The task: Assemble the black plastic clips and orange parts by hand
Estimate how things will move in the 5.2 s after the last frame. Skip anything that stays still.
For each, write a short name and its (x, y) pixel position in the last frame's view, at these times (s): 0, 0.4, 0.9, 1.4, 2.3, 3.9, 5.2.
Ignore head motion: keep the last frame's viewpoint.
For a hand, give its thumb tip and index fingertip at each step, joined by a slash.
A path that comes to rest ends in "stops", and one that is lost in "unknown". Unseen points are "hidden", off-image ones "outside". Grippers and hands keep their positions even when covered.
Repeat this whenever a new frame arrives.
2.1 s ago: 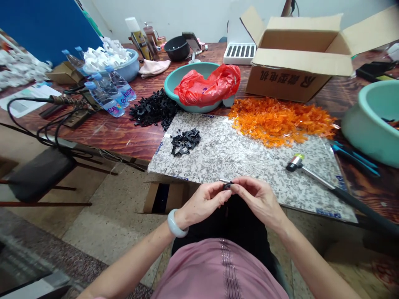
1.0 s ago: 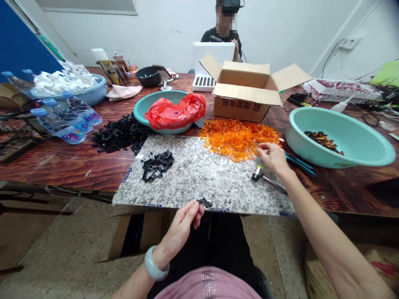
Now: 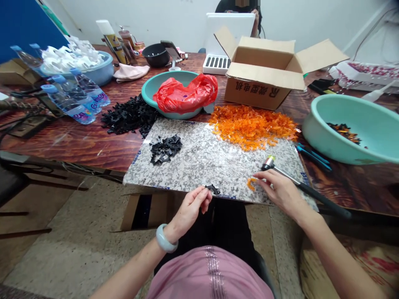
black plastic clip: (213, 189) (215, 191) (214, 195) (214, 195) (216, 198) hidden hidden
orange plastic part: (251, 184) (247, 186) (218, 192) (216, 193) (218, 200) hidden hidden
left hand: (210, 190)/(211, 201) (214, 194)/(214, 203) (220, 199)/(222, 202) (215, 199)/(218, 208) (216, 205)/(218, 215) (202, 200)/(211, 195) (180, 153)/(182, 150)
right hand: (258, 181)/(254, 178) (252, 184)/(251, 183) (226, 195)/(223, 192) (225, 198)/(222, 195) (224, 202)/(219, 196) unknown

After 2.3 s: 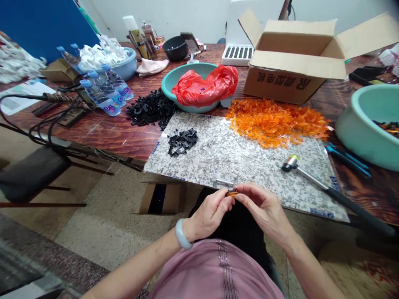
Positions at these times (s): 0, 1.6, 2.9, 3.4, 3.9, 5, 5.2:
black plastic clip: hidden hidden hidden (213, 163) (223, 182) (230, 175) (231, 174)
left hand: (231, 199)/(232, 208) (217, 192)/(225, 189) (196, 145)/(197, 142) (204, 166)/(212, 161) (216, 173)/(221, 178) (224, 171)/(231, 176) (224, 171)/(233, 175)

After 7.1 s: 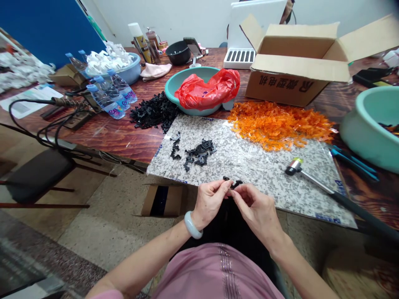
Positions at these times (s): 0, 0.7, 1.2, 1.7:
black plastic clip: (234, 183) (231, 186) (232, 194) (228, 190)
left hand: (231, 185)/(234, 193) (230, 186)/(228, 200) (231, 194)/(225, 208) (231, 190)/(227, 200)

